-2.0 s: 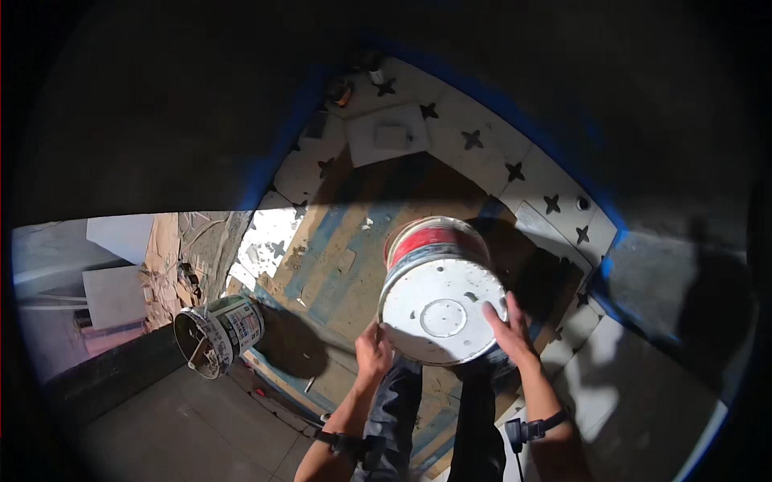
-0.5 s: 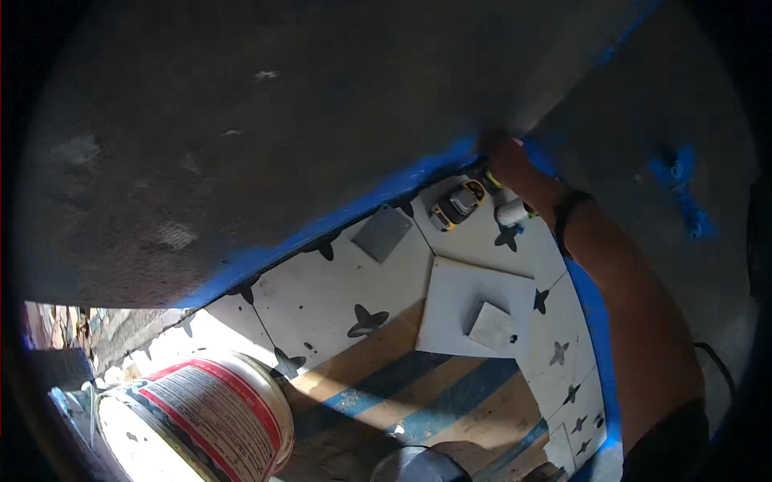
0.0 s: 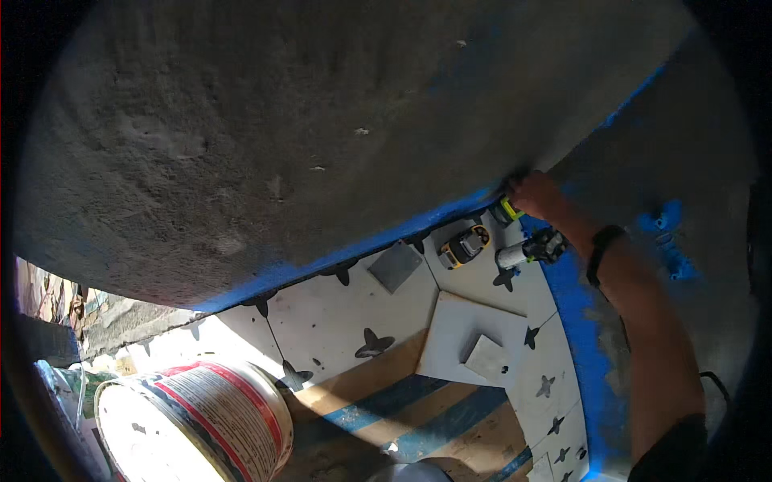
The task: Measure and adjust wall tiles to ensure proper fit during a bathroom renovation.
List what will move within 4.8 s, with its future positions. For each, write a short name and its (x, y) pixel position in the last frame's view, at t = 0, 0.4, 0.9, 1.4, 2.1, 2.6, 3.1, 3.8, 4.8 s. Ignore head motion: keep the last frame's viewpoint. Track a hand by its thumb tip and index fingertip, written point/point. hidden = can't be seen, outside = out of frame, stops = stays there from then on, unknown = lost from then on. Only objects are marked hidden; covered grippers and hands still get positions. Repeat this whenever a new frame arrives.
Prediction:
green and black laser level: (508, 206) (611, 299) outside outside outside outside outside stops
left hand: outside outside (564, 473)/(556, 468) outside outside outside outside stops
right hand: (522, 200)/(516, 190) (624, 325)/(622, 301) outside outside outside outside outside outside outside

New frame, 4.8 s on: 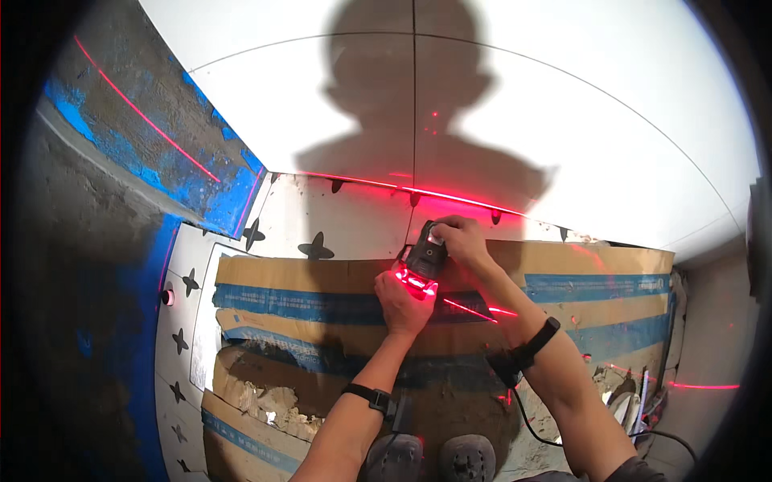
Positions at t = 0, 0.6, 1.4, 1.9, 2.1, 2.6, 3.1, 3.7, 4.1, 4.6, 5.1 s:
left hand: (432, 285)/(402, 260) (435, 283)/(409, 272) (438, 284)/(407, 275) (437, 287)/(407, 278) (437, 286)/(409, 280) (435, 292)/(407, 286) (436, 293)/(407, 286) (433, 292)/(406, 286) (434, 292)/(405, 284) (430, 296)/(393, 277) (312, 372)/(305, 350)
right hand: (434, 230)/(431, 228) (493, 269)/(495, 273) (492, 271)/(493, 276) (491, 271)/(493, 274) (492, 270)/(493, 274) (491, 271)/(492, 274) (492, 270)/(493, 275) (491, 271)/(492, 274) (490, 272)/(491, 275) (481, 268)/(482, 270) (464, 262)/(470, 263)

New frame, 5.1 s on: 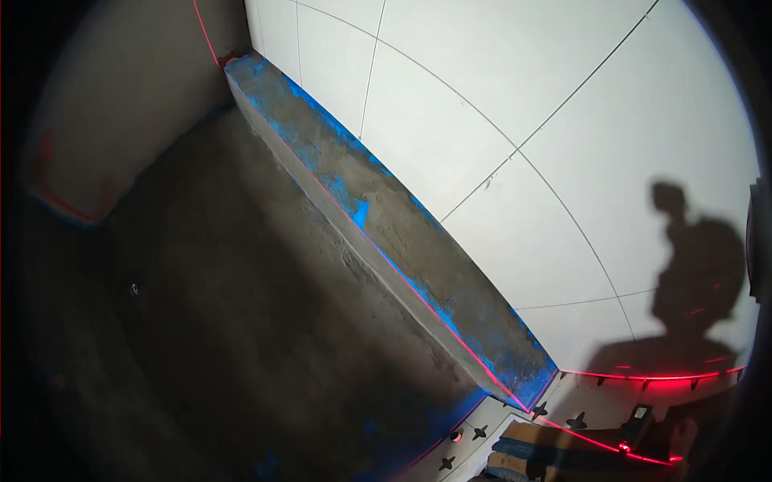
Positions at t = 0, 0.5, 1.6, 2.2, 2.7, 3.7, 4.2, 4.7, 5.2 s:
green and black laser level: (636, 427) (635, 426) (632, 420) (626, 434) (475, 480) outside outside outside outside
left hand: outside outside outside outside outside/(464, 479) outside outside outside outside
right hand: (679, 428)/(682, 428) (678, 425)/(683, 420) (654, 431)/(653, 394) (629, 445)/(628, 423) (471, 480)/outside (534, 419)/(543, 422) (578, 406)/(588, 409) (604, 405)/(612, 409) (592, 424)/(602, 429)

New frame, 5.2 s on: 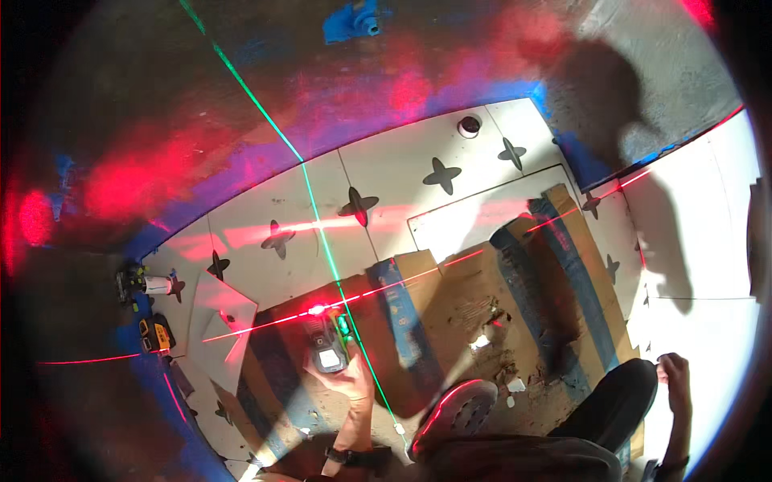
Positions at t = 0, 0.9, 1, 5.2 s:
green and black laser level: (328, 341) (325, 344) (325, 343) (366, 329)
left hand: (348, 345)/(314, 342) (352, 346)/(308, 363) (350, 346)/(307, 363) (375, 341)/(345, 340)
right hand: (664, 359)/(658, 366) (643, 386)/(649, 373) (643, 385)/(649, 372) (635, 340)/(645, 323)

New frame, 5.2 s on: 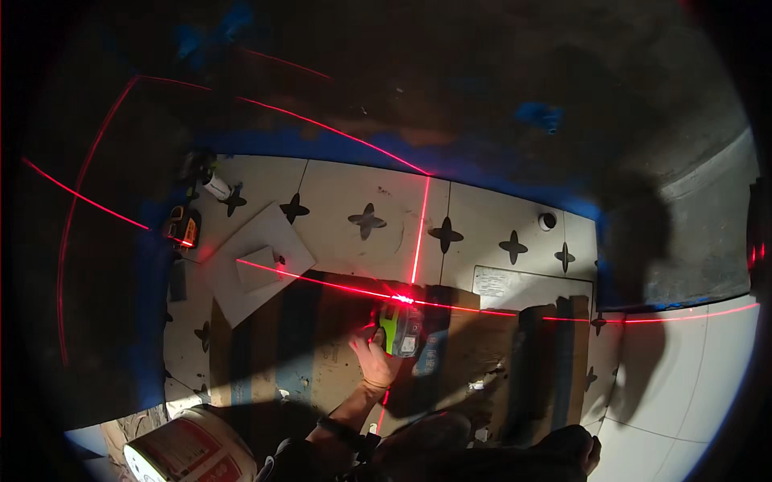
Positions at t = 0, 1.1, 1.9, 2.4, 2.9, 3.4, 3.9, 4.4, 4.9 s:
green and black laser level: (401, 328) (396, 324) (441, 342) (440, 352) (458, 344) (457, 246) (489, 259) stops
left hand: (397, 343)/(378, 329) (397, 343)/(378, 320) (385, 336)/(383, 309) (340, 315)/(347, 294) (365, 309)/(354, 288) (341, 204)/(330, 201) (294, 227)/(288, 231) (280, 291)/(269, 302) (560, 300)/(560, 296)
right hand: (589, 438)/(600, 429) (567, 409)/(577, 393) (361, 322)/(373, 286) (363, 325)/(377, 284) (398, 331)/(406, 301) (623, 430)/(621, 433) (608, 350)/(610, 344) (604, 324)/(601, 325) (596, 347)/(600, 342)

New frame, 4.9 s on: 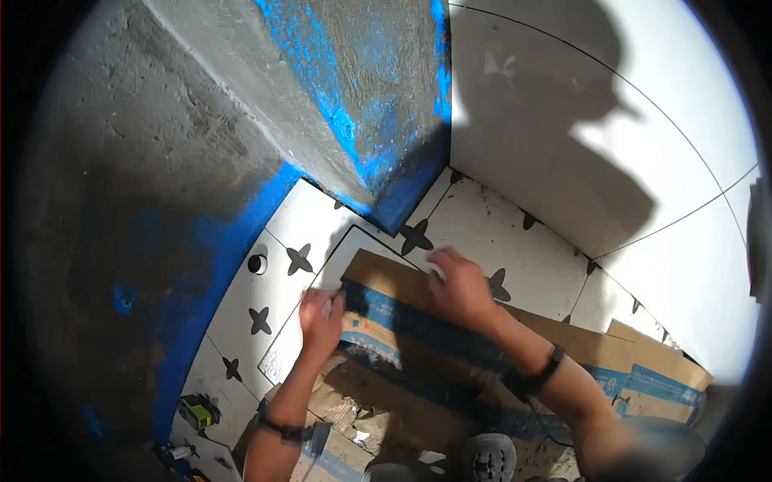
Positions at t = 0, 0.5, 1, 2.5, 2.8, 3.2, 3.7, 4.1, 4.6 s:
left hand: (339, 298)/(336, 295) (374, 260)/(375, 252) (334, 478)/(344, 473) (397, 258)/(380, 243) (399, 263)/(370, 255) (393, 259)/(376, 231) (289, 244)/(285, 249) (294, 260)/(292, 254) (263, 252)/(253, 252)
right hand: (435, 274)/(433, 263) (550, 409)/(551, 404) outside (570, 458)/(569, 454) (553, 471)/(551, 474) (551, 468)/(549, 471) (543, 466)/(541, 463) outside unknown

